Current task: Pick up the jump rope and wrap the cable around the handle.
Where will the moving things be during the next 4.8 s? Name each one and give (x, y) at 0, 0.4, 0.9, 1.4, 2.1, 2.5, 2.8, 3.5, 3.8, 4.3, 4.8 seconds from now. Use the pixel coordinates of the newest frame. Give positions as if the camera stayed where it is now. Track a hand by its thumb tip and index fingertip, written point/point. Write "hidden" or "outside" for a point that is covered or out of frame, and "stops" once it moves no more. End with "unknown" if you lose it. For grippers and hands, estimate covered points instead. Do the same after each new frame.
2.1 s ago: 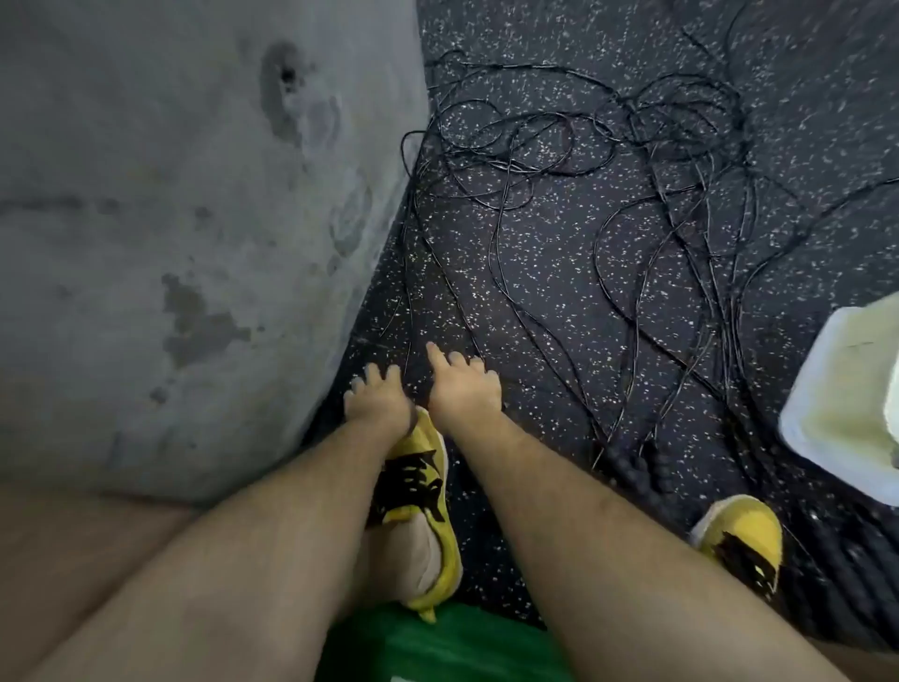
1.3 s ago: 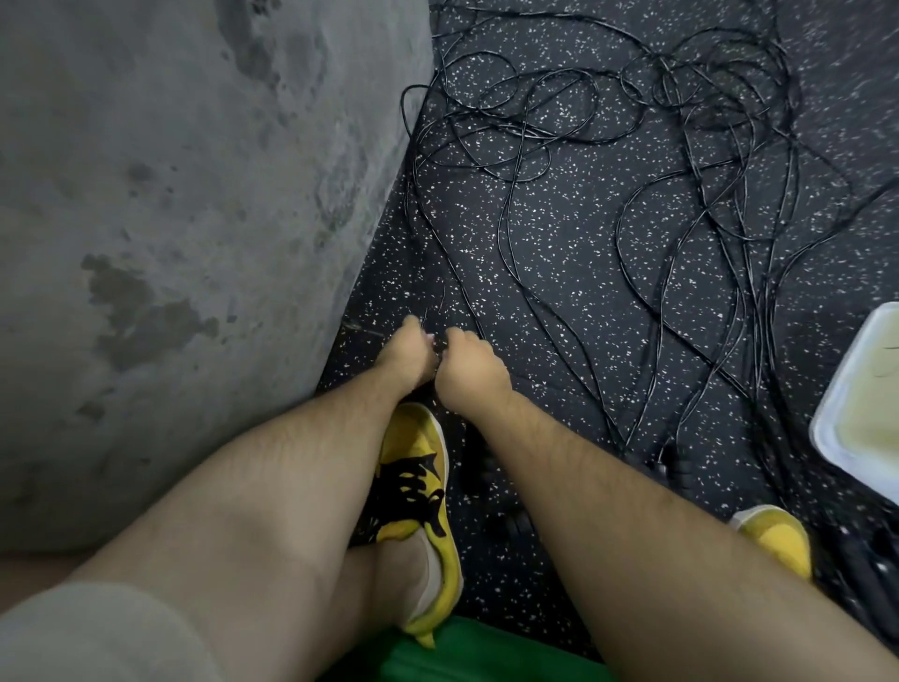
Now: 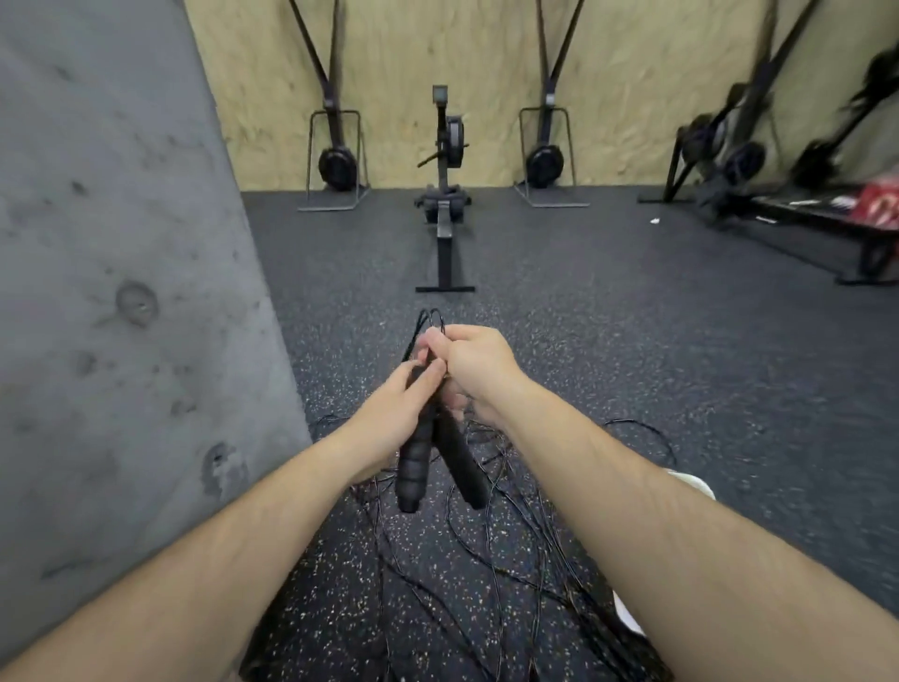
black jump rope with foam handles: (435, 436) (461, 448) (457, 448) (457, 436) (453, 373) (454, 402) (453, 373) (407, 374) (413, 372) (418, 348) (390, 384)
left hand: (446, 363)/(447, 366) (472, 389)/(482, 380) (477, 399)/(480, 362) (456, 390)/(440, 335) (460, 370)/(444, 340) (467, 444)/(451, 357) (455, 418)/(433, 351) (408, 417)/(393, 339) (408, 407)/(405, 334) (417, 387)/(407, 315) (378, 417)/(387, 355)
right hand: (432, 336)/(420, 350) (470, 343)/(462, 365) (494, 337)/(480, 346) (431, 370)/(434, 352) (467, 411)/(465, 371) (447, 432)/(452, 377) (437, 410)/(507, 304) (420, 402)/(435, 349) (431, 397)/(444, 339) (318, 461)/(317, 467) (446, 397)/(446, 407)

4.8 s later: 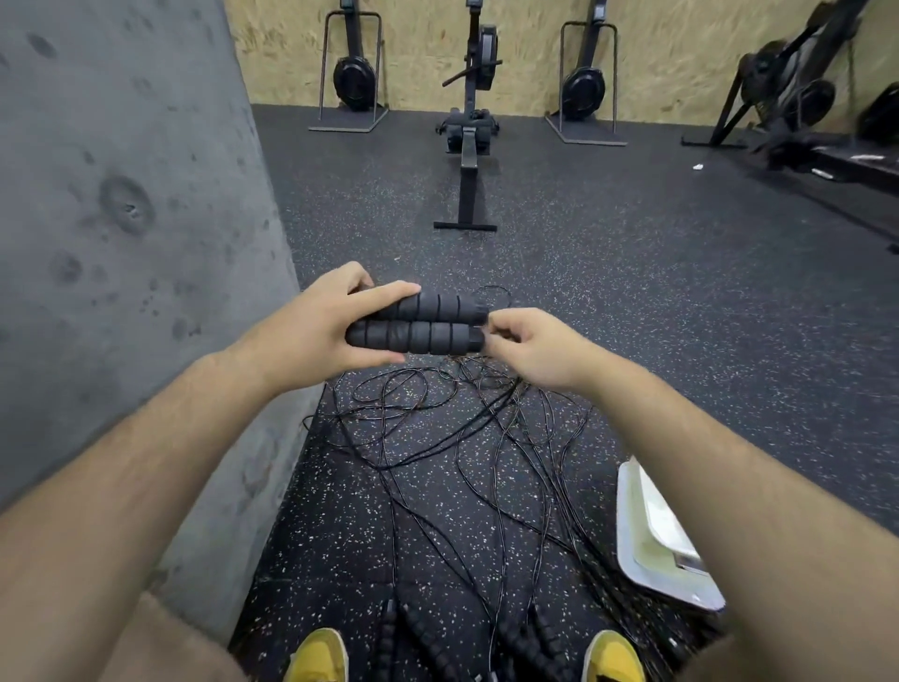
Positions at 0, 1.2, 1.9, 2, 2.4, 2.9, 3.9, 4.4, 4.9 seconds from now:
black jump rope with foam handles: (414, 322) (462, 299) (469, 357) (474, 359) (454, 331) (447, 325) (463, 334) (449, 332) (442, 323)
left hand: (401, 358)/(413, 288) (453, 341)/(448, 256) (444, 385)/(473, 320) (456, 387)/(478, 319) (447, 368)/(459, 292) (418, 357)/(409, 318) (450, 366)/(443, 300) (457, 369)/(451, 299) (460, 362)/(433, 297)
right hand: (478, 342)/(477, 352) (462, 350)/(459, 366) (510, 336)/(514, 326) (511, 333)/(513, 323) (488, 298)/(506, 327) (505, 287)/(511, 284) (450, 372)/(473, 314) (460, 360)/(473, 278) (468, 352)/(468, 269)

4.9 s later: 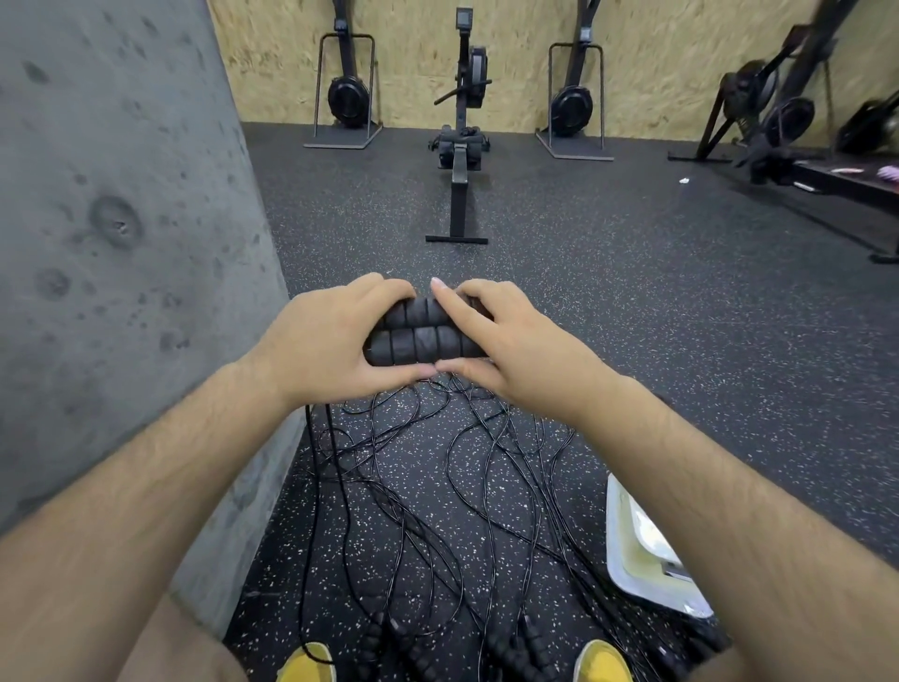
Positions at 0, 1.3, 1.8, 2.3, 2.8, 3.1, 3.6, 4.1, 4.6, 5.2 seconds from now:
black jump rope with foam handles: (419, 332) (408, 342) (438, 364) (455, 378) (434, 323) (442, 368) (469, 382) (439, 344) (466, 381) (462, 366)
left hand: (435, 369)/(410, 307) (404, 368)/(417, 294) (423, 386)/(439, 325) (437, 397)/(456, 328) (430, 353)/(426, 282) (435, 394)/(443, 329) (457, 421)/(467, 332) (426, 370)/(446, 304) (442, 413)/(445, 342) (408, 409)/(434, 321)
right hand: (443, 359)/(443, 281) (493, 334)/(492, 355) (479, 343)/(487, 356) (485, 327)/(482, 332) (438, 378)/(445, 396) (464, 375)/(472, 374) (480, 335)/(479, 344) (438, 409)/(443, 409) (470, 359)/(488, 350) (461, 416)/(464, 352)

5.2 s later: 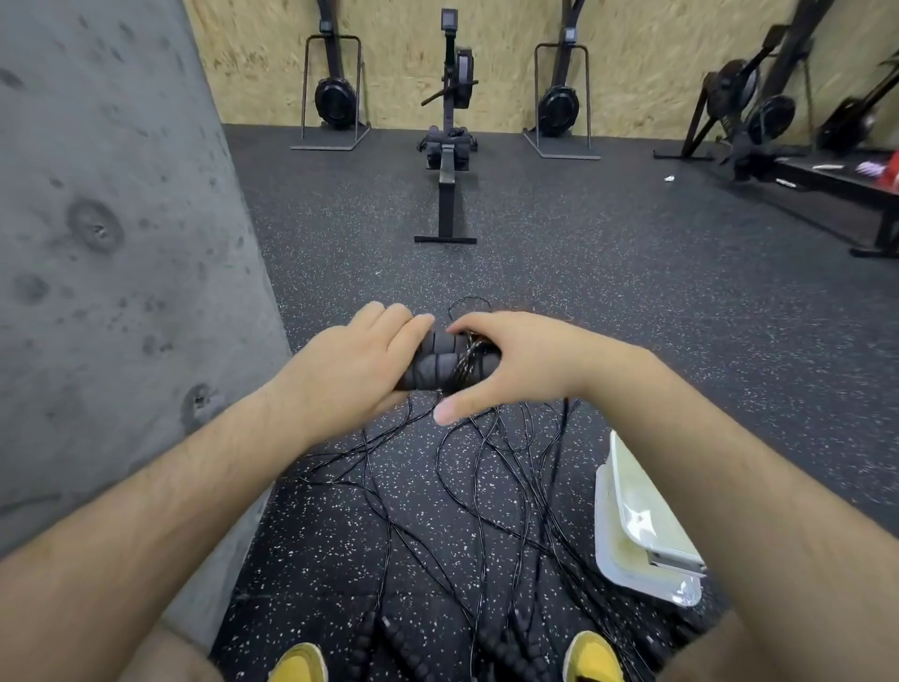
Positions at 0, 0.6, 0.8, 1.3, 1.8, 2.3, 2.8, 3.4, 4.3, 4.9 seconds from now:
black jump rope with foam handles: (441, 363) (437, 371) (439, 371) (439, 388) (451, 335) (419, 360) (460, 387) (413, 365) (439, 334) (415, 357)
left hand: (390, 407)/(414, 319) (436, 414)/(431, 328) (438, 402)/(435, 339) (431, 415)/(431, 352) (440, 371)/(429, 280) (416, 383)/(423, 319) (445, 430)/(449, 350) (408, 385)/(401, 343) (433, 362)/(418, 304) (409, 393)/(399, 328)
right hand: (438, 411)/(444, 349) (458, 407)/(468, 352) (457, 410)/(469, 349) (482, 373)/(492, 379) (454, 373)/(449, 395) (434, 360)/(453, 354) (460, 335)/(449, 341) (422, 392)/(438, 395) (428, 384)/(427, 406) (419, 387)/(434, 385)

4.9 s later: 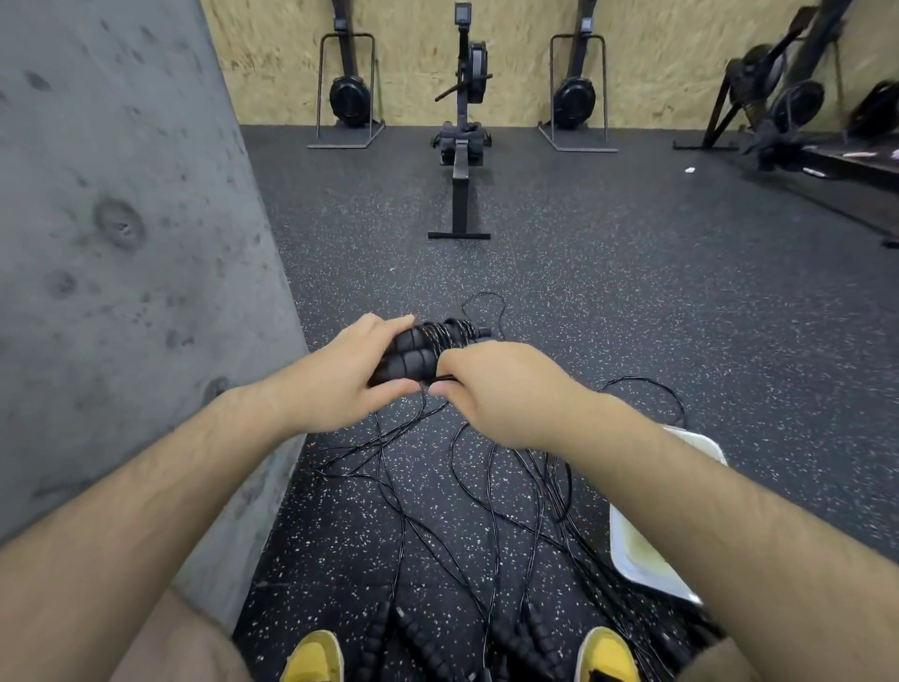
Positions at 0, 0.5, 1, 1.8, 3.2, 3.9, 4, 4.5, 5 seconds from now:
black jump rope with foam handles: (427, 349) (469, 405) (448, 307) (461, 387) (410, 263) (414, 245) (412, 251) (418, 249) (421, 250)
left hand: (420, 384)/(411, 321) (441, 435)/(457, 373) (423, 345)/(415, 283) (434, 414)/(448, 357) (378, 266)/(445, 286) (385, 239)/(452, 262) (384, 247)/(446, 266) (415, 304)/(441, 279) (424, 300)/(438, 274)
right hand: (430, 378)/(445, 377) (447, 353)/(458, 337) (438, 366)/(436, 394) (440, 351)/(446, 341) (439, 303)/(440, 305) (482, 273)/(464, 264) (473, 296)/(441, 278) (443, 295)/(430, 268) (459, 291)/(442, 269)

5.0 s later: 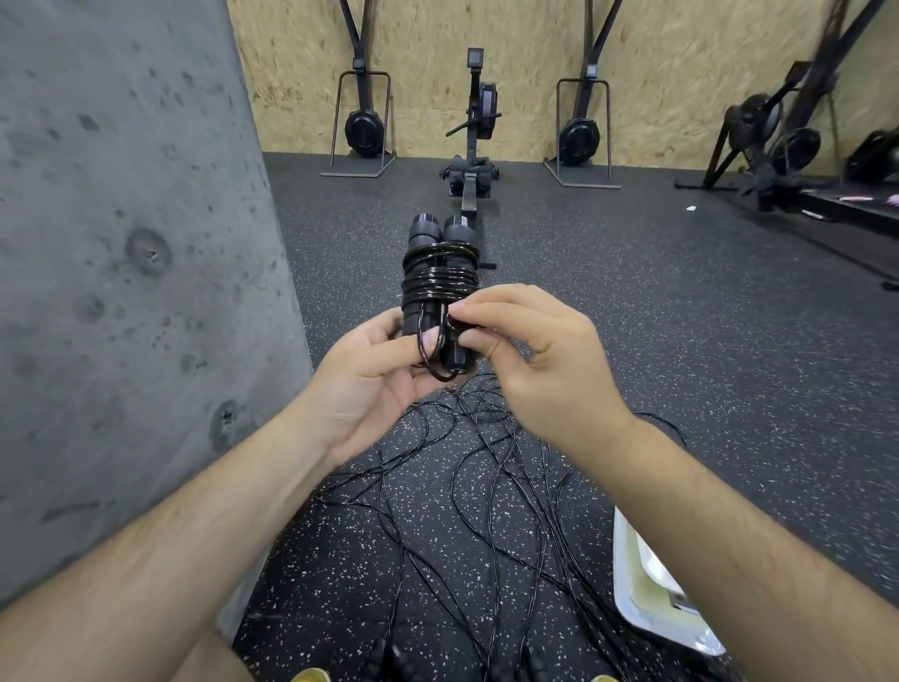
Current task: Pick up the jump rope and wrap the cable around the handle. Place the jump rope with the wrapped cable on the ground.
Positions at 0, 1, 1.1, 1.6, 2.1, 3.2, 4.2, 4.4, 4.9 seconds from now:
black jump rope with foam handles: (440, 291) (442, 300) (439, 299) (421, 296) (423, 291) (410, 298) (314, 472) (304, 540) (284, 582)
left hand: (441, 340)/(454, 313) (431, 330)/(454, 315) (434, 329)/(454, 317) (419, 329)/(432, 318) (425, 326)/(422, 292) (451, 339)/(423, 307) (302, 483)/(300, 466) (294, 548)/(288, 533) (273, 599)/(271, 579)
right hand: (475, 331)/(459, 310) (457, 344)/(452, 329) (454, 348)/(450, 334) (461, 341)/(437, 331) (438, 346)/(437, 360) (418, 357)/(440, 343) (305, 480)/(339, 445) (293, 544)/(328, 513) (285, 590)/(309, 566)

